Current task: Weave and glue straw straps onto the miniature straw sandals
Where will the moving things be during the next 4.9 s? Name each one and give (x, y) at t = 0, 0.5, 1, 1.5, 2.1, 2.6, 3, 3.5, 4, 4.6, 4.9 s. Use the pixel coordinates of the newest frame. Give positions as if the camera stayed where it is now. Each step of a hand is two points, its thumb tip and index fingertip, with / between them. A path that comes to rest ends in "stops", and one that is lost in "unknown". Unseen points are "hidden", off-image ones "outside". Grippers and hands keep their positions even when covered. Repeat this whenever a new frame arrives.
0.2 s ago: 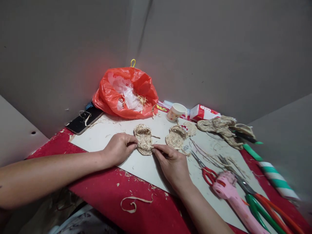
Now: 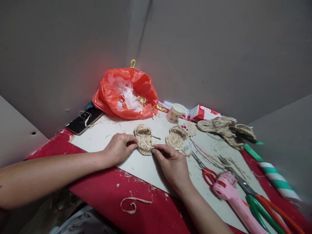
miniature straw sandal with white pearls: (143, 140) (143, 139) (144, 138) (147, 142) (147, 141) (142, 137) (142, 136) (139, 136) stops
braided straw strap: (145, 153) (144, 152) (144, 151) (141, 155) (141, 158) (139, 157) (140, 157) (141, 153) (141, 152) stops
left hand: (135, 145)/(140, 146) (135, 145)/(138, 144) (141, 144)/(136, 140) (139, 149)/(138, 144) (145, 146)/(140, 142) (140, 143)/(135, 140) (141, 144)/(136, 142) (139, 145)/(141, 142) stops
right hand: (154, 149)/(152, 147) (152, 149)/(152, 148) (152, 151)/(151, 151) (141, 157)/(144, 156) (143, 160)/(140, 163) (143, 163)/(139, 159) (144, 162)/(140, 159) (146, 159)/(141, 157) (146, 158)/(141, 158) (149, 156)/(144, 158) (148, 155)/(144, 158)

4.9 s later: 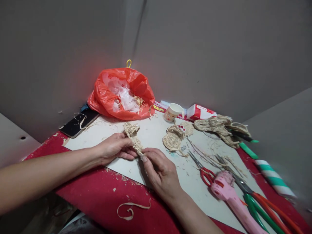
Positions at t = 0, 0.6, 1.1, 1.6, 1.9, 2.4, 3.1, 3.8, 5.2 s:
miniature straw sandal with white pearls: (134, 138) (136, 136) (137, 138) (140, 144) (142, 145) (142, 148) (145, 149) (148, 153) (143, 153)
braided straw strap: (140, 155) (142, 157) (144, 158) (146, 165) (146, 167) (146, 172) (147, 175) (148, 177) (148, 179)
left hand: (136, 146)/(138, 146) (139, 145)/(137, 141) (137, 149)/(134, 146) (139, 155)/(135, 153) (139, 156)/(137, 154) (141, 159)/(139, 157) (142, 163)/(145, 159) (143, 172)/(150, 163) (139, 164)/(141, 159)
right hand: (145, 158)/(141, 161) (146, 160)/(144, 158) (158, 159)/(153, 159) (157, 158)/(155, 157) (155, 157)/(158, 152) (156, 160)/(158, 153) (156, 160)/(160, 158) (156, 158)/(160, 162) (154, 161)/(156, 162)

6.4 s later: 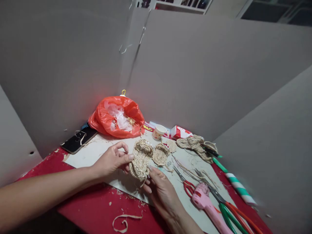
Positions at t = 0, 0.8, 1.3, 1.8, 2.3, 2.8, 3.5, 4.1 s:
miniature straw sandal with white pearls: (141, 159) (139, 159) (140, 159) (149, 155) (145, 158) (131, 173) stops
braided straw strap: (139, 178) (138, 182) (138, 185) (147, 180) (144, 184) (142, 172) (139, 167) (131, 169)
left hand: (135, 156)/(128, 153) (134, 160)/(126, 164) (138, 159)/(128, 161) (146, 153)/(136, 157) (139, 155)/(134, 149) (134, 144)/(132, 144) (141, 169)/(136, 169) (141, 168)/(138, 165)
right hand: (147, 167)/(145, 177) (148, 167)/(143, 177) (150, 170)/(144, 180) (161, 168)/(152, 176) (159, 170)/(156, 188) (151, 162)/(154, 177) (156, 165)/(154, 168) (243, 230)/(235, 221)

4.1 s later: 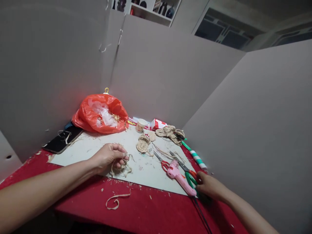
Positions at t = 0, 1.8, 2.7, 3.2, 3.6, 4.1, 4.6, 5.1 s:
large scissors with green and red handles: (187, 171) (150, 185) (149, 184) (198, 171) (206, 187) stops
braided straw strap: (119, 158) (116, 156) (117, 161) (105, 162) (108, 171) (125, 164) (132, 148) (133, 147)
left hand: (128, 155)/(125, 154) (126, 148)/(122, 145) (130, 154)/(123, 150) (123, 143)/(120, 144) (127, 146)/(124, 151) (132, 153)/(127, 162) (117, 133)/(114, 145) (116, 135)/(112, 143)
right hand: (200, 188)/(196, 183) (146, 200)/(143, 184) (140, 190)/(149, 201) (194, 177)/(197, 180) (210, 194)/(216, 203) (125, 160)/(126, 168) (148, 143)/(145, 152) (143, 143)/(140, 153)

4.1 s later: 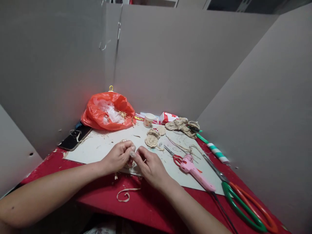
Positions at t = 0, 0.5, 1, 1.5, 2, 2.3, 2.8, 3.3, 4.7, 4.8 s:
miniature straw sandal with white pearls: (131, 162) (131, 162) (131, 162) (131, 162) (131, 162) (124, 156) (132, 145) stops
braided straw strap: (131, 158) (137, 142) (139, 141) (137, 143) (140, 140) (142, 140) (145, 138) (138, 141) (141, 147) (140, 148)
left hand: (137, 147)/(133, 156) (121, 128)/(120, 139) (121, 130)/(118, 138) (123, 133)/(123, 137) (123, 134)/(121, 139) (124, 145)/(126, 134) (135, 127)/(135, 126) (142, 137)/(140, 140) (139, 147)/(137, 151) (139, 147)/(137, 152)
right hand: (130, 154)/(133, 162) (154, 136)/(151, 146) (149, 137)/(147, 146) (148, 136)/(148, 144) (155, 134)/(155, 141) (156, 135)/(155, 142) (150, 133)/(151, 141) (141, 131)/(143, 140) (141, 142)/(138, 147) (140, 143)/(138, 147)

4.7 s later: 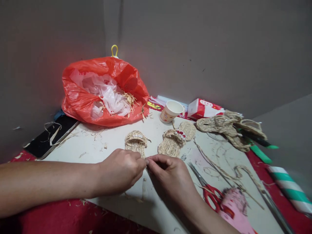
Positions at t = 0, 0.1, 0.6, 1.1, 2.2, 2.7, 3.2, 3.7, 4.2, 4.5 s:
miniature straw sandal with white pearls: (136, 146) (136, 146) (136, 152) (142, 155) (152, 145) (151, 150) (150, 151) (144, 145) (141, 141) (140, 141)
braided straw strap: (145, 167) (145, 168) (144, 180) (142, 184) (156, 185) (160, 197) (159, 195) (168, 183) (157, 180) (155, 182)
left hand: (143, 168)/(139, 172) (142, 168)/(139, 173) (130, 144)/(122, 141) (136, 154)/(136, 142) (142, 163)/(154, 138) (143, 165)/(157, 139) (146, 170)/(158, 146) (145, 161)/(150, 142) (141, 154)/(144, 131) (141, 153)/(143, 131)
right hand: (147, 159)/(142, 165) (146, 160)/(142, 165) (145, 160)/(143, 162) (143, 159)/(147, 159) (160, 162)/(162, 158) (154, 167)/(158, 160) (153, 167)/(162, 163) (165, 167)/(162, 162) (158, 187)/(146, 171) (158, 194)/(150, 181)

